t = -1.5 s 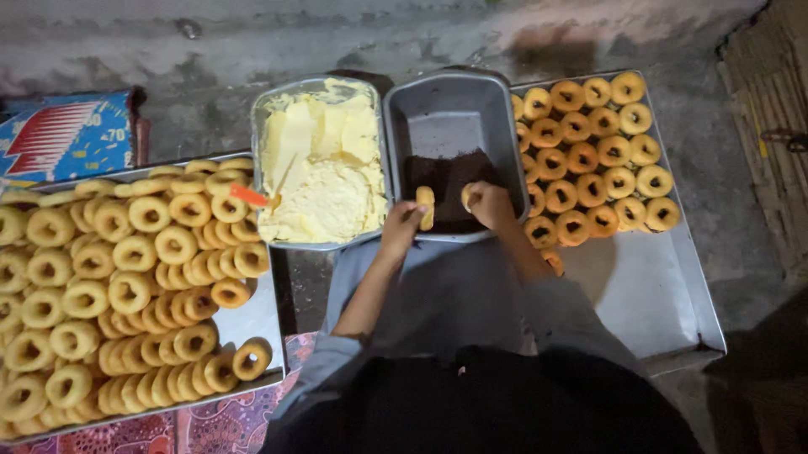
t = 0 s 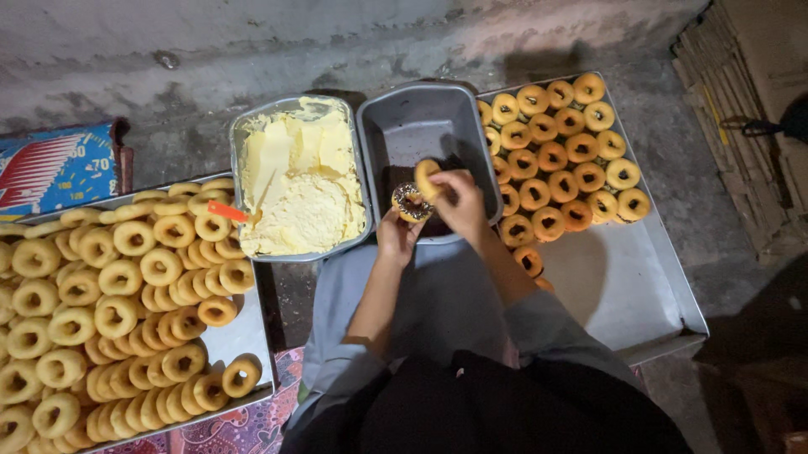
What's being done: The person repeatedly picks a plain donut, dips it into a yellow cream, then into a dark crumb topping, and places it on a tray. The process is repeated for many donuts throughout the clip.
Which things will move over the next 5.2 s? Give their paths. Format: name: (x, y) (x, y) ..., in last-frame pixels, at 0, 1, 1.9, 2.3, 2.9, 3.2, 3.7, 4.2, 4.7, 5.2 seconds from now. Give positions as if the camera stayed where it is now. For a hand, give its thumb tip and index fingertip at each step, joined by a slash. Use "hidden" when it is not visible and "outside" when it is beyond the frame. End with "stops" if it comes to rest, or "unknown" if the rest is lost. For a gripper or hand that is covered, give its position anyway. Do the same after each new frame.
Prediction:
golden ring donut: (428, 179) (608, 299) (550, 326) (550, 319) stops
golden ring donut: (217, 310) (217, 310) (217, 310) (217, 310) (216, 310) (278, 293) (323, 318) (312, 301) (290, 280) (292, 282)
golden ring donut: (241, 376) (241, 376) (241, 383) (244, 362) (217, 317) (278, 304) (350, 288) (303, 266) (277, 258) (289, 229)
left hand: (395, 208)/(406, 198) (410, 201)/(413, 198) (225, 369)/(223, 367) (243, 347)/(211, 375) (211, 307)/(203, 312) (275, 307)/(255, 307) (299, 310)/(316, 302) (281, 298)/(308, 288) (262, 285)/(284, 265) (266, 288)/(280, 272)
right hand: (437, 195)/(431, 179) (620, 296)/(620, 289) (550, 317)/(554, 299) (567, 272)/(584, 264) (516, 249)/(522, 241) (378, 298)/(377, 281) (361, 286)/(358, 270) (312, 287)/(301, 271) (292, 272)/(283, 262) (296, 257)/(289, 248)

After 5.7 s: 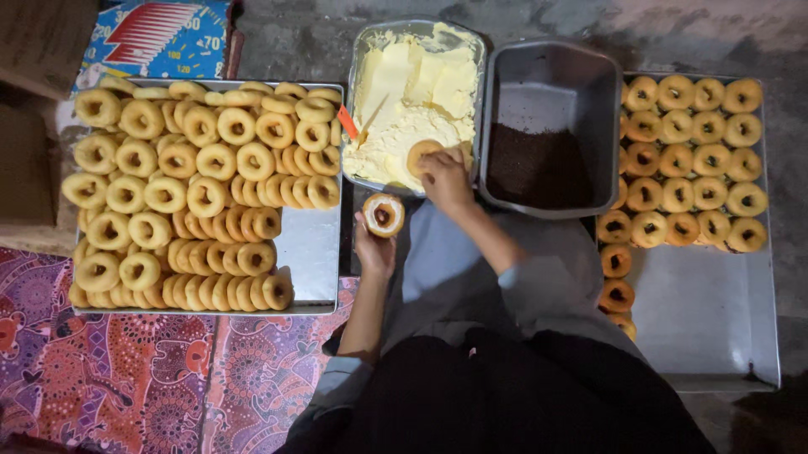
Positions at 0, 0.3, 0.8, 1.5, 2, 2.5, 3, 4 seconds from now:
golden ring donut: (383, 214) (376, 222) (391, 214) (530, 181) (528, 175) (573, 193) hidden hidden
golden ring donut: (425, 159) (388, 216) (439, 167) (579, 179) (587, 163) (603, 184) (710, 358) (626, 380)
left hand: (354, 215)/(375, 201) (356, 218)/(376, 203) (370, 220)/(384, 205) (529, 185)/(524, 175) (512, 169)/(526, 168) (548, 178)/(554, 176) (430, 192)/(436, 182) (298, 269)/(262, 264)
right hand: (415, 180)/(412, 168) (401, 230)/(394, 214) (429, 182)/(425, 170) (578, 180)/(577, 172) (576, 180)/(581, 166) (610, 189)/(600, 178) (708, 343)/(708, 331) (647, 359)/(649, 337)

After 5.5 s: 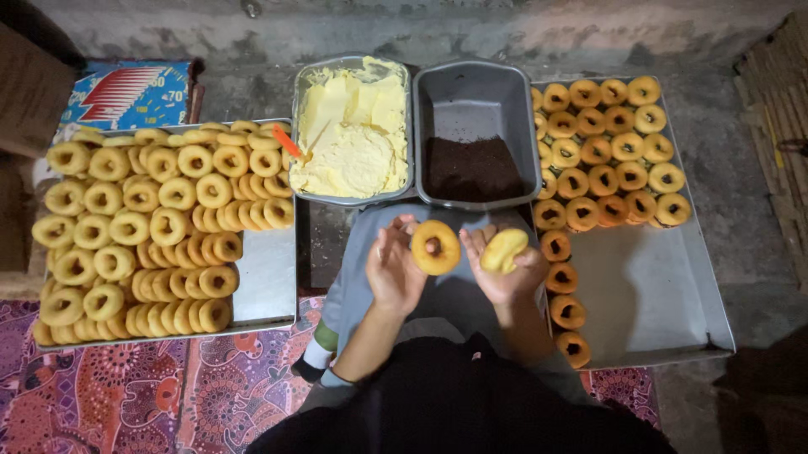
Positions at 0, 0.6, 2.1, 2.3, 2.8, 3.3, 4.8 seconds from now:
golden ring donut: (434, 247) (424, 262) (310, 213) (309, 209) (318, 208) (362, 197) (442, 163)
golden ring donut: (504, 250) (464, 278) (322, 183) (340, 155) (334, 167) (373, 174) (459, 128)
left hand: (378, 231)/(406, 220) (403, 235)/(439, 236) (296, 218)/(312, 205) (295, 216)/(311, 203) (304, 214)/(319, 202) (349, 205)/(360, 194) (432, 174)/(442, 166)
right hand: (520, 255)/(506, 244) (476, 280)/(462, 273) (330, 200)/(324, 196) (338, 175)/(332, 169) (342, 184)/(337, 180) (383, 191)/(381, 181) (458, 156)/(457, 143)

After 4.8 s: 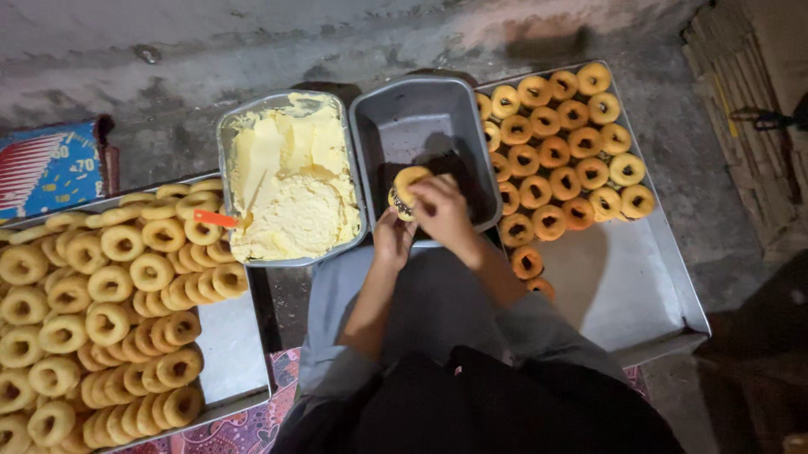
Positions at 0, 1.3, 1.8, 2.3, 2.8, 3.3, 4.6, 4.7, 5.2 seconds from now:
golden ring donut: (413, 184) (548, 248) stops
golden ring donut: (229, 280) (229, 280) (219, 274) (271, 287) (305, 313) (290, 296) (286, 274) (292, 272) (341, 270)
golden ring donut: (210, 285) (210, 285) (210, 285) (250, 293) (304, 310) (286, 216) (279, 254) (274, 252) (320, 256)
left hand: (394, 210)/(403, 200) (239, 341)/(233, 333) (221, 269)/(189, 282) (250, 287)/(238, 297) (275, 307)/(293, 292) (258, 301)/(283, 283) (267, 283)/(281, 266) (273, 280)/(285, 265) (321, 269)/(333, 256)
right hand: (417, 201)/(414, 189) (558, 240)/(557, 239) (514, 222)/(532, 214) (310, 318)/(290, 296) (308, 314)/(304, 300) (292, 235)/(280, 224) (289, 273)/(280, 260) (292, 275)/(282, 261) (338, 261)/(336, 248)

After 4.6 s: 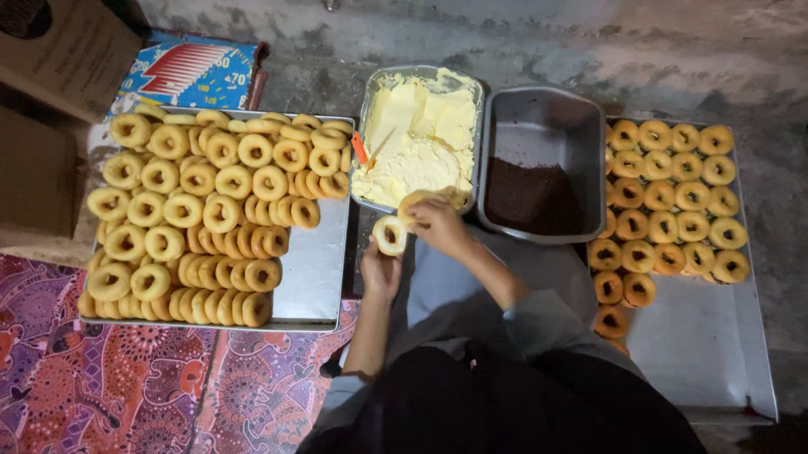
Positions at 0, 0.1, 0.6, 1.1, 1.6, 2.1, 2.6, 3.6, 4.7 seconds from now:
golden ring donut: (390, 235) (396, 235) (440, 248) (517, 212) (518, 204) (546, 213) hidden hidden hidden
golden ring donut: (415, 208) (414, 205) (450, 222) (552, 203) (563, 200) (558, 200) (710, 309) (672, 298) (672, 298)
golden ring donut: (304, 212) (304, 212) (304, 212) (304, 212) (304, 212) (304, 212) (304, 212) (300, 219) (385, 261)
golden ring donut: (287, 212) (287, 212) (287, 212) (287, 212) (287, 212) (287, 212) (287, 212) (282, 219) (420, 193)
left hand: (371, 236)/(387, 226) (378, 236)/(392, 227) (424, 240)/(437, 232) (517, 218)/(511, 216) (499, 202)/(510, 202) (530, 209)/(539, 203) (453, 225)/(448, 212) (312, 213)/(276, 214) (363, 250)/(386, 248)
right hand: (407, 231)/(405, 217) (411, 233)/(409, 218) (456, 235)/(459, 222) (561, 200)/(558, 196) (573, 205)/(570, 194) (574, 208)/(581, 198) (721, 308)/(722, 308) (546, 256)/(567, 243) (417, 219)/(413, 205)

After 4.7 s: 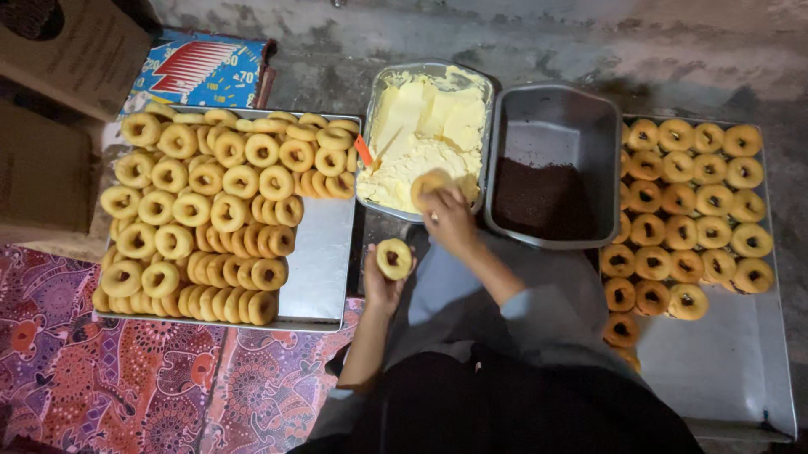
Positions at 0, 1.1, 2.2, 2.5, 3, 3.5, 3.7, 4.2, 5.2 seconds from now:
golden ring donut: (394, 259) (400, 236) (403, 231) (394, 236) (402, 237) (470, 226) (516, 206) (521, 201) (689, 337)
golden ring donut: (429, 190) (439, 188) (428, 201) (426, 198) (434, 201) (542, 210) (562, 207) (583, 209) (697, 327)
left hand: (371, 247)/(394, 245) (383, 240)/(398, 227) (399, 247)/(398, 225) (371, 240)/(389, 227) (384, 240)/(400, 230) (460, 225)/(468, 221) (517, 213)/(511, 208) (511, 200)/(521, 201) (412, 219)/(413, 212)
right hand: (426, 216)/(423, 203) (430, 205)/(427, 191) (423, 210)/(424, 195) (422, 210)/(414, 197) (432, 213)/(425, 202) (538, 206)/(538, 199) (570, 206)/(571, 201) (578, 223)/(586, 203) (695, 334)/(710, 329)

